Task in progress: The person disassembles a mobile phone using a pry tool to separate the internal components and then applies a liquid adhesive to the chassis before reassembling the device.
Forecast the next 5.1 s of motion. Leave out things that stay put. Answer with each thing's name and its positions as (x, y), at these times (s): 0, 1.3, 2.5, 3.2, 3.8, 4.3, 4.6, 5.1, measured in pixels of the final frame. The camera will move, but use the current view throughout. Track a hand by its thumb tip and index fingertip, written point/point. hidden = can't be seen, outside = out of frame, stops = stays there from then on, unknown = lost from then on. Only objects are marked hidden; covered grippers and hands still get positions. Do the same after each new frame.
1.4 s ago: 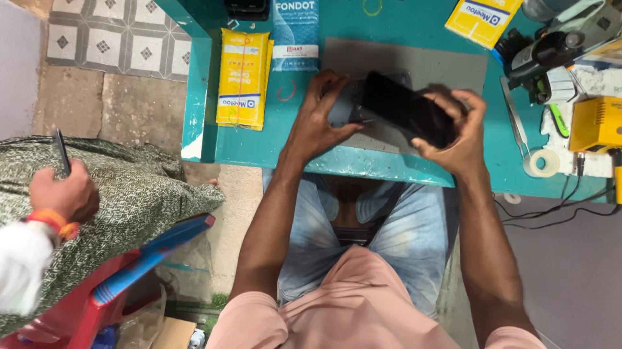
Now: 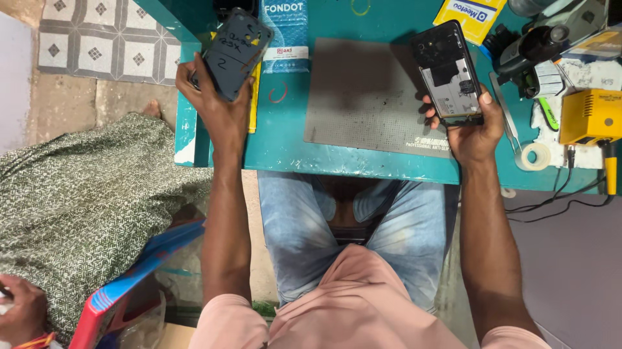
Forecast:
black smartphone: (447, 74) (434, 78) (414, 118) (407, 77) (369, 93) (369, 89) (357, 82) (365, 81)
grey phone back cover with handwriting: (232, 54) (248, 67) stops
metal tweezers: (505, 110) (505, 110) (505, 110) (505, 110) (505, 110) (505, 110) (509, 87) (501, 103)
left hand: (248, 80)/(195, 49) (324, 112)/(317, 79) (413, 150)/(424, 76) (359, 102)/(340, 53) (360, 83)/(366, 85) (348, 79)/(364, 79) (330, 67)/(356, 79) (342, 76)/(367, 81)
right hand: (490, 93)/(446, 80) (484, 91)/(426, 81) (380, 137)/(388, 120) (418, 122)/(425, 105) (395, 140)/(397, 127) (396, 140)/(394, 130) (499, 115)/(511, 103) (483, 118)/(488, 115)

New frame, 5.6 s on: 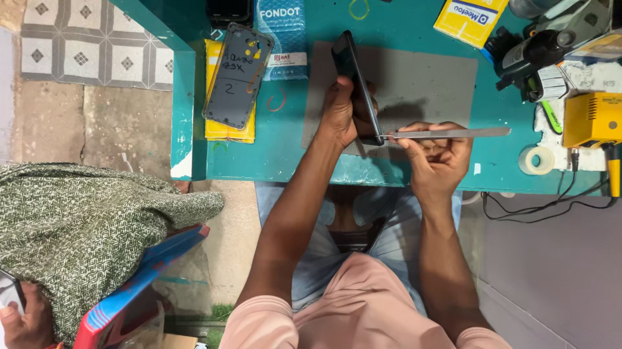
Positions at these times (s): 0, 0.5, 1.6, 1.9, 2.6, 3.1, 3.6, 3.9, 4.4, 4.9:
metal tweezers: (447, 134) (453, 138) (455, 138) (454, 138) (449, 138) (446, 145) (450, 139) (511, 154) (494, 103) hidden
left hand: (341, 81)/(364, 87) (343, 82)/(365, 87) (347, 82)/(367, 88) (348, 81)/(367, 91) (351, 79)/(365, 86) (358, 75)/(365, 78) stops
right hand: (405, 138)/(437, 128) (410, 142)/(443, 131) (412, 141)/(443, 132) (410, 141)/(442, 132) (406, 141)/(424, 129) (408, 135)/(415, 135) (407, 137)/(417, 133) (459, 144)/(472, 137) (487, 124)/(507, 123) (503, 61)/(536, 54)

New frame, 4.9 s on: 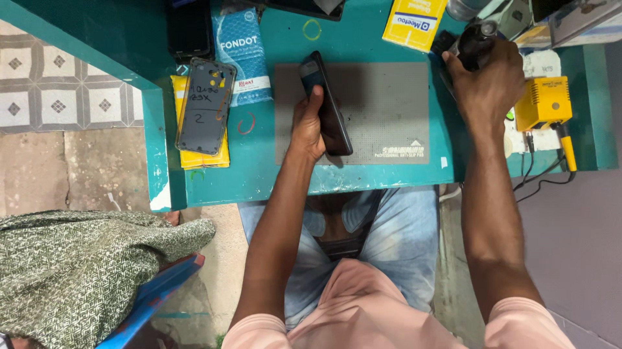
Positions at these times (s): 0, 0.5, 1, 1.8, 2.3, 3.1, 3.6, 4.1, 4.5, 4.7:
black smartphone: (328, 104) (328, 104) (329, 104) (330, 104) (331, 108) (332, 110) (331, 112) (337, 115) stops
pry tool with blue and black handle: hidden hidden hidden (444, 51) (443, 46) (469, 90) (417, 145) (417, 152) (409, 148) (407, 149)
dark bottle with white label: (475, 44) (459, 4) (442, 2) (440, 15) stops
yellow Meetoo packet: (414, 22) (408, 24) (387, 12) (390, 20) stops
left hand: (318, 89)/(328, 95) (319, 90)/(329, 96) (319, 89)/(330, 96) (318, 89)/(330, 98) (321, 93)/(331, 100) (319, 95)/(332, 103) (319, 100)/(333, 103) (337, 105)/(340, 102) stops
right hand: (451, 60)/(480, 50) (444, 20)/(474, 8) (433, 17)/outside (455, 67)/(460, 56) (454, 57)/(462, 49) (443, 97)/(482, 76) (393, 147)/(384, 145) (386, 152)/(384, 149) (380, 149)/(386, 140) (377, 149)/(384, 140)

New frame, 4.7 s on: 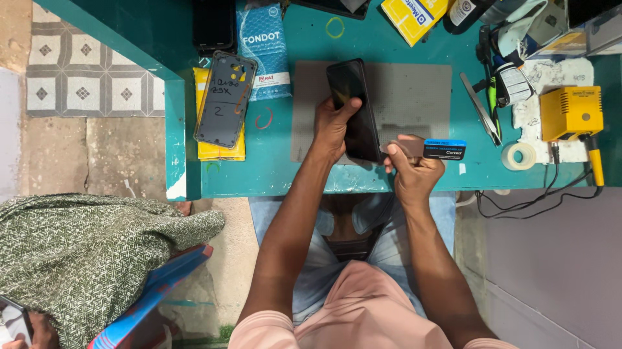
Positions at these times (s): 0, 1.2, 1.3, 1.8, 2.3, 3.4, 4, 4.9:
black smartphone: (354, 111) (355, 111) (355, 111) (355, 110) (344, 93) (356, 97) stops
pry tool with blue and black handle: (424, 148) (424, 156) (423, 161) (418, 167) (431, 155) (421, 162) (413, 168) (422, 134)
left hand: (358, 101)/(357, 97) (364, 103)/(359, 97) (364, 102)/(359, 97) (366, 104)/(360, 99) (329, 82)/(343, 89) (354, 87)/(358, 89) (355, 87)/(359, 87) (364, 83)/(363, 83)
right hand: (393, 146)/(401, 138) (393, 148)/(400, 140) (392, 149)/(399, 141) (387, 150)/(394, 145) (400, 148)/(402, 141) (387, 141)/(393, 137) (384, 141)/(391, 135) (390, 134)/(391, 131)

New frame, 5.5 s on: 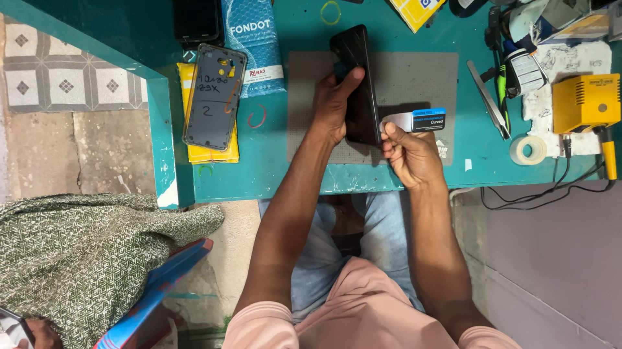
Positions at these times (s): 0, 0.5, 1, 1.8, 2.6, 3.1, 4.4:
black smartphone: (357, 85) (354, 83) (357, 82) (359, 83) (357, 85) (353, 87) (337, 87)
pry tool with blue and black handle: (413, 121) (446, 120) (468, 102) stops
small black SIM tray: hidden hidden hidden hidden (385, 124) (387, 121) (422, 98)
left hand: (361, 72)/(363, 71) (356, 70)/(360, 70) (362, 70)/(365, 70) (372, 76)/(364, 65) (372, 78)/(362, 73) (367, 77)/(358, 70) (329, 86)/(337, 69)
right hand: (391, 125)/(388, 124) (417, 132)/(426, 113) (425, 125)/(428, 114) (389, 128)/(389, 122) (383, 128)/(387, 122) (390, 123)/(391, 120) (374, 143)/(372, 132)

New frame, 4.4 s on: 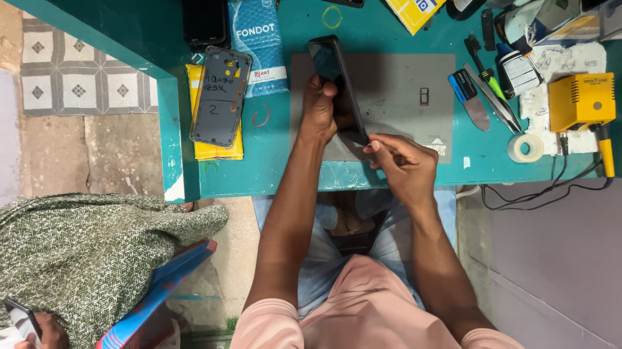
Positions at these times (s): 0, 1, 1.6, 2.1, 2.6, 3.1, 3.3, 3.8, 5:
black smartphone: (339, 90) (343, 94) (344, 92) (344, 91) (355, 95) (359, 100) (359, 100) (364, 102) (370, 102)
left hand: (332, 89)/(339, 74) (351, 88)/(344, 74) (355, 87)/(348, 73) (354, 85)/(349, 75) (368, 91)/(360, 79) (373, 96)/(366, 84) (375, 96)/(367, 86) (380, 98)/(375, 83) (388, 103)/(379, 83)
right hand: (376, 144)/(374, 133) (374, 137)/(375, 131) (373, 133)/(374, 132) (374, 128)/(375, 127) (378, 125)/(380, 118) (382, 119)/(383, 116) (383, 117)/(383, 115) (390, 95)/(388, 94) (403, 61)/(402, 61)

